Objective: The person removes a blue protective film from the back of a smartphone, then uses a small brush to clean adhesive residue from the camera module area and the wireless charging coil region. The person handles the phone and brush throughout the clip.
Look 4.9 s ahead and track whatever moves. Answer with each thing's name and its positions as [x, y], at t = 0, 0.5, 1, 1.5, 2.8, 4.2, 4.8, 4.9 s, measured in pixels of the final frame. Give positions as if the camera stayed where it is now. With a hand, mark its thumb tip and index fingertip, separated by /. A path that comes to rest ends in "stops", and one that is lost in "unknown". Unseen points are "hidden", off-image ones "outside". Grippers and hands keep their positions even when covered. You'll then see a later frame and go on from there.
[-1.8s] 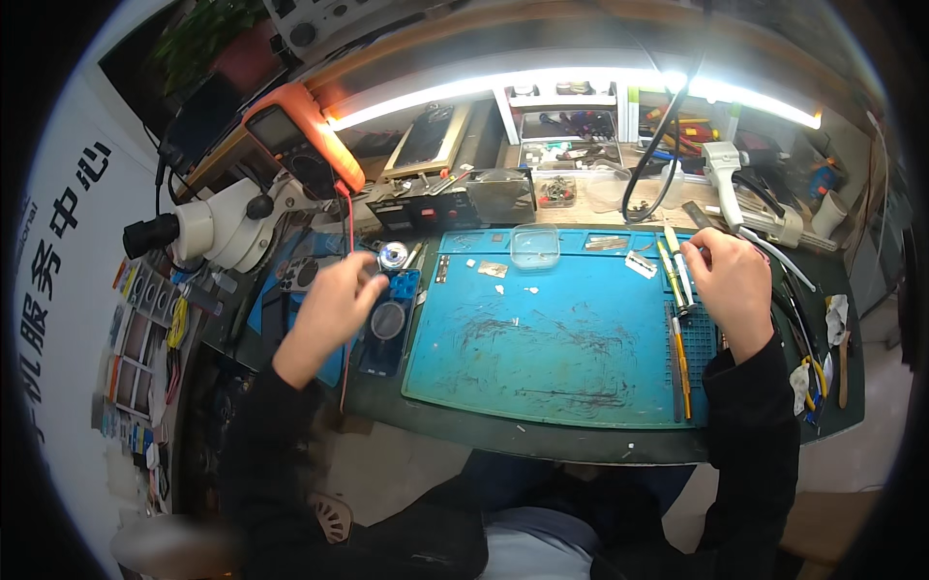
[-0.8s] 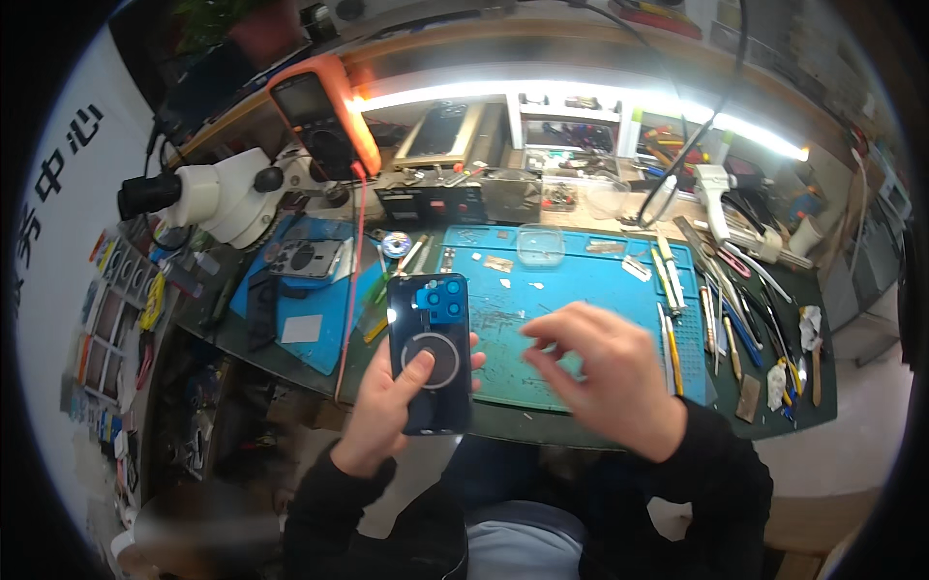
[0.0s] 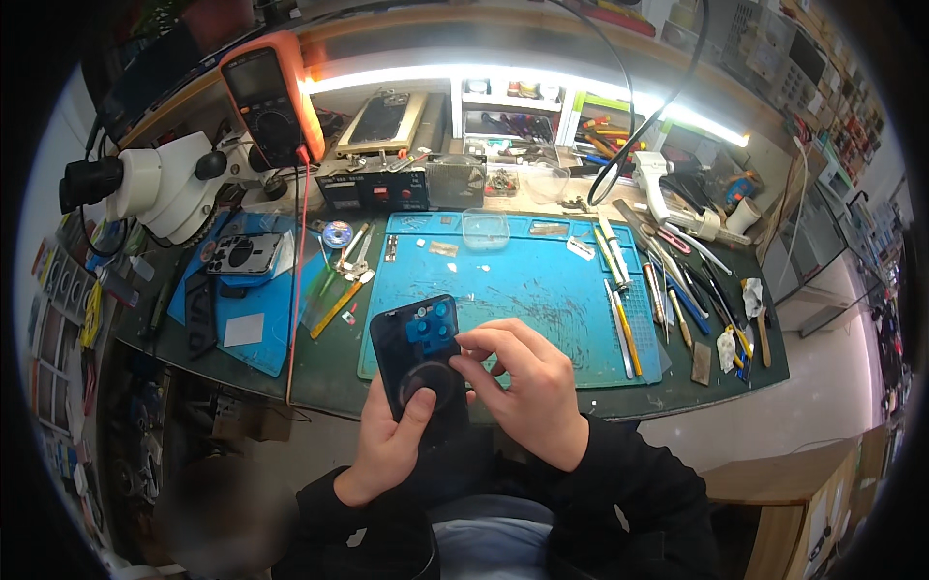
dark smartphone back panel: [422, 374] [426, 384] [432, 382] [440, 379] [451, 382] [464, 392] [460, 393] [457, 394]
blue protective film: [431, 328] [437, 328] [442, 327] [438, 326] [461, 329] [486, 336] [491, 346] [487, 347]
clear protective film: [425, 380] [429, 388] [434, 388] [442, 383] [453, 388] [477, 402] [475, 416] [499, 420]
left hand: [428, 393]/[433, 353] [429, 389]/[438, 355] [367, 369]/[452, 353] [385, 393]/[450, 353] [404, 383]/[455, 350] [406, 365]/[490, 380] [410, 359]/[479, 374] [407, 356]/[479, 373]
right hand: [458, 362]/[467, 341] [466, 361]/[470, 348] [470, 362]/[472, 343] [465, 359]/[473, 339] [459, 380]/[468, 363] [496, 403]/[493, 382] [503, 425]/[495, 407] [517, 416]/[512, 404]

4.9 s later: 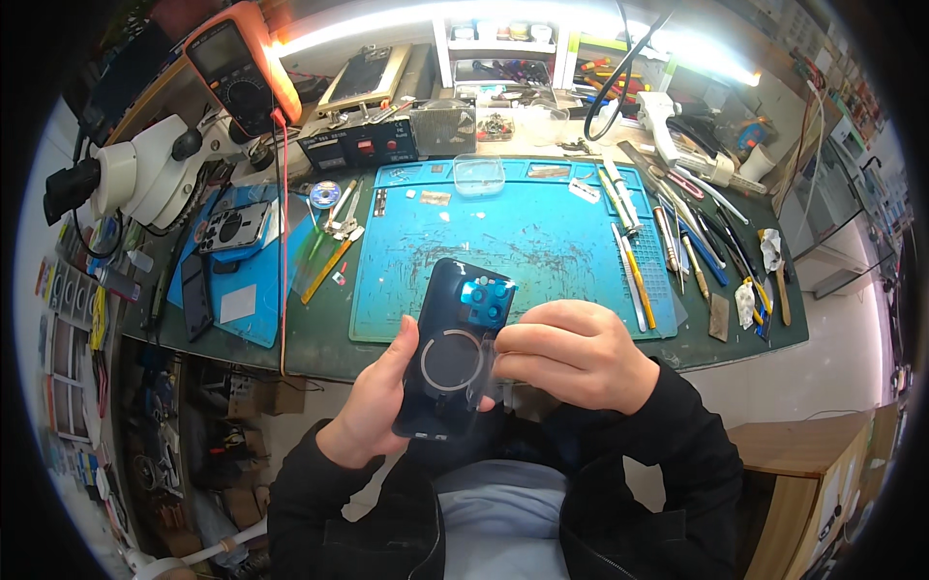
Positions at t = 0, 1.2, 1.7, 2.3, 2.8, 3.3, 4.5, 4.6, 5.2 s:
dark smartphone back panel: [453, 352] [457, 360] [460, 370] [463, 367] [462, 371] [460, 372] [442, 345] [439, 343] [476, 381]
blue protective film: [486, 300] [492, 312] [494, 325] [492, 323] [493, 323] [492, 326] [465, 286] [458, 282] [510, 340]
clear protective film: [501, 380] [675, 226] stops
left hand: [399, 314]/[478, 329] [386, 304]/[489, 322] [387, 316]/[490, 337] [403, 330]/[487, 335] [390, 325]/[490, 349] [390, 328]/[490, 352] [385, 305]/[477, 307] [381, 303]/[470, 302] [431, 331]/[506, 347]
right hand: [519, 376]/[512, 362] [691, 237]/[695, 217] [526, 332]/[517, 319] [532, 324]/[540, 319] [527, 364]/[532, 333] [534, 356]/[538, 334] [529, 347]/[532, 328] [517, 364]/[518, 351] [539, 310]/[538, 283]

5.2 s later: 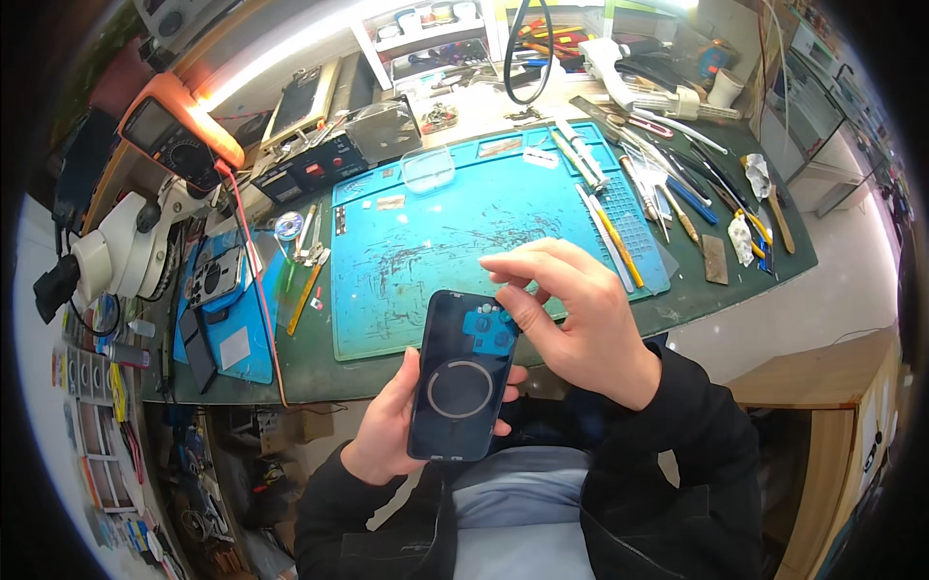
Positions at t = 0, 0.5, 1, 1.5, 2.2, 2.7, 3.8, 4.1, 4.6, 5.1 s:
dark smartphone back panel: [463, 378] [446, 374] [449, 377] [448, 374] [448, 369] [443, 364] [456, 382] [455, 381] [464, 365] [484, 352]
blue protective film: [489, 331] [465, 326] [466, 325] [466, 322] [470, 320] [462, 315] [473, 331] [468, 333] [457, 313] [444, 327]
left hand: [405, 339]/[490, 337] [382, 347]/[472, 332] [381, 355]/[475, 338] [379, 354]/[473, 339] [382, 354]/[472, 332] [378, 357]/[464, 331] [386, 360]/[484, 349] [391, 366]/[477, 339] [425, 354]/[431, 304] [438, 330]/[419, 301]
right hand: [505, 296]/[498, 267] [504, 310]/[507, 302] [508, 318]/[518, 307] [506, 324]/[515, 311] [500, 323]/[497, 307] [491, 321]/[481, 296] [498, 332]/[501, 309] [498, 333]/[499, 316] [504, 354]/[464, 301] [508, 343]/[470, 307]

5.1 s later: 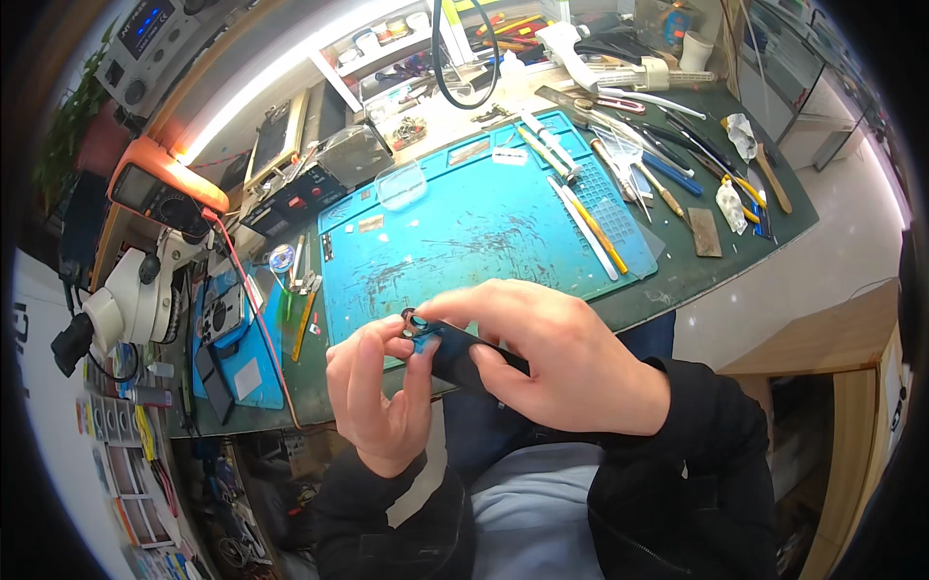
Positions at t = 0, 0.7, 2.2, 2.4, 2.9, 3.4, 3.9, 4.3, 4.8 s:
dark smartphone back panel: [462, 360] [462, 358] [485, 392] [485, 391] [485, 396] [500, 388] [494, 349] [493, 346] [487, 358]
blue protective film: [422, 339] [428, 353] [448, 379] [447, 381] [461, 372] [467, 359] [469, 294] [470, 292] [467, 301]
left hand: [422, 342]/[390, 319] [437, 360]/[437, 356] [450, 393]/[464, 379] [449, 392]/[462, 382] [458, 378]/[451, 338] [408, 374]/[387, 315] [321, 346]/[318, 335] [382, 359]/[397, 319] [454, 370]/[467, 345]
right hand: [485, 349]/[438, 319] [477, 356]/[487, 353] [493, 387]/[488, 367] [495, 389]/[491, 370] [496, 375]/[493, 363] [500, 355]/[504, 356] [504, 306]/[502, 311] [506, 304]/[502, 309] [500, 317]/[495, 318]

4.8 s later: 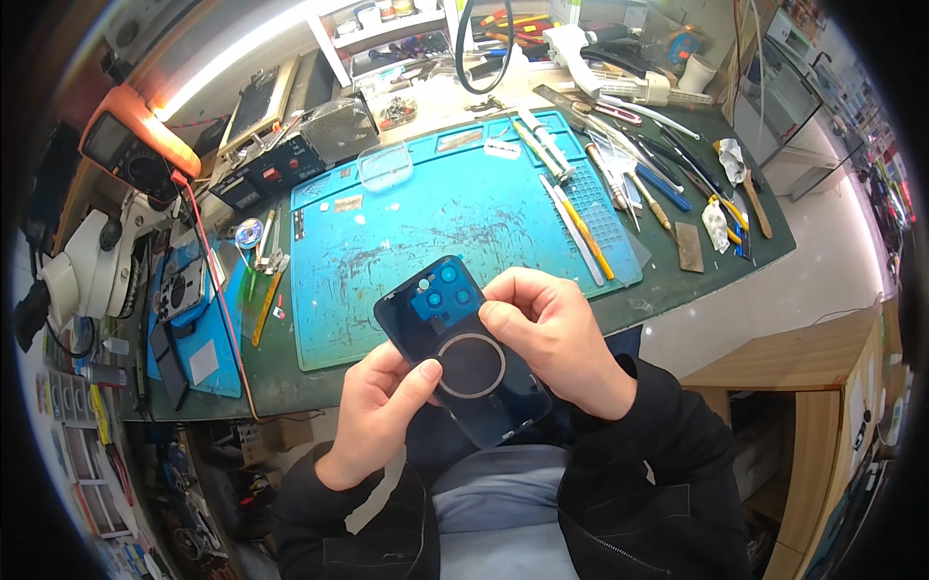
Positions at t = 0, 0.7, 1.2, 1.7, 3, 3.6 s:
dark smartphone back panel: [464, 355] [521, 347] [499, 349] [503, 376] [502, 370] [492, 346]
blue protective film: [447, 294] [507, 307] [485, 330] [505, 341] [498, 334] [471, 332]
left hand: [430, 367]/[442, 341] [454, 360]/[428, 314] [456, 348]/[426, 281] [479, 346]/[482, 325] [495, 370]/[482, 325] [475, 380]/[466, 335]
right hand: [482, 314]/[475, 314] [510, 393]/[491, 264] [489, 400]/[487, 273] [523, 405]/[489, 267] [506, 428]/[495, 256] [477, 424]/[478, 254]

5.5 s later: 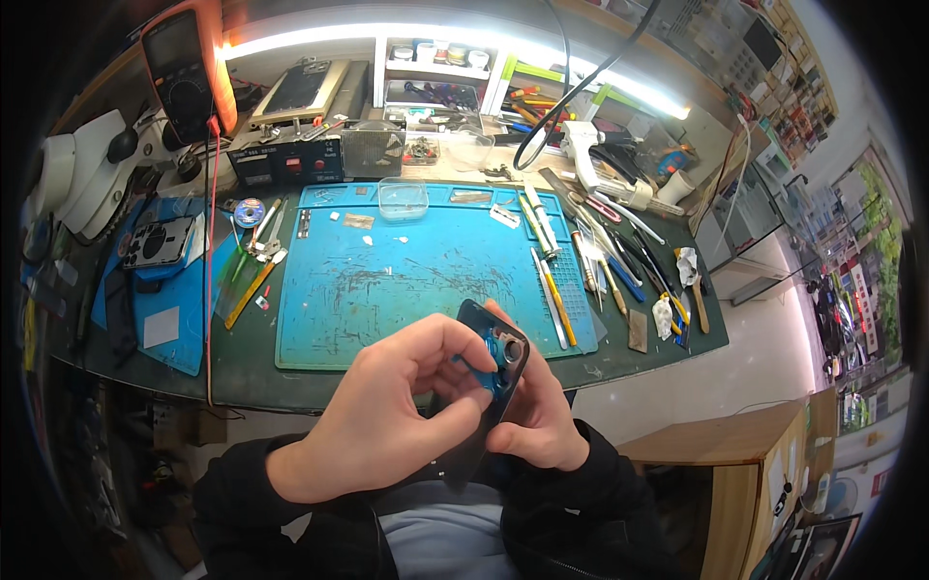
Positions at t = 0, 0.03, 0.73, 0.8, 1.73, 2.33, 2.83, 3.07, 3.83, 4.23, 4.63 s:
dark smartphone back panel: [480, 394] [480, 394] [488, 375] [489, 371] [483, 389] [479, 385] [480, 389] [480, 390] [480, 407] [486, 405] [491, 403]
blue protective film: [485, 364] [484, 364] [486, 353] [485, 350] [490, 353] [484, 344] [482, 346] [484, 347] [485, 365] [488, 367] [492, 375]
left hand: [481, 405]/[482, 369] [481, 404]/[482, 369] [471, 387]/[478, 353] [468, 381]/[477, 353] [484, 391]/[484, 356] [483, 380]/[476, 353] [484, 378]/[479, 353] [484, 385]/[479, 356] [483, 392]/[477, 364] [483, 389]/[477, 361] [475, 379]/[474, 353]
right hand: [488, 450]/[485, 303] [491, 448]/[482, 304] [448, 436]/[503, 294] [445, 432]/[507, 292] [479, 448]/[499, 296] [459, 439]/[494, 295] [472, 438]/[493, 292] [482, 439]/[495, 292] [520, 418]/[472, 308] [539, 401]/[474, 308] [548, 380]/[476, 308]

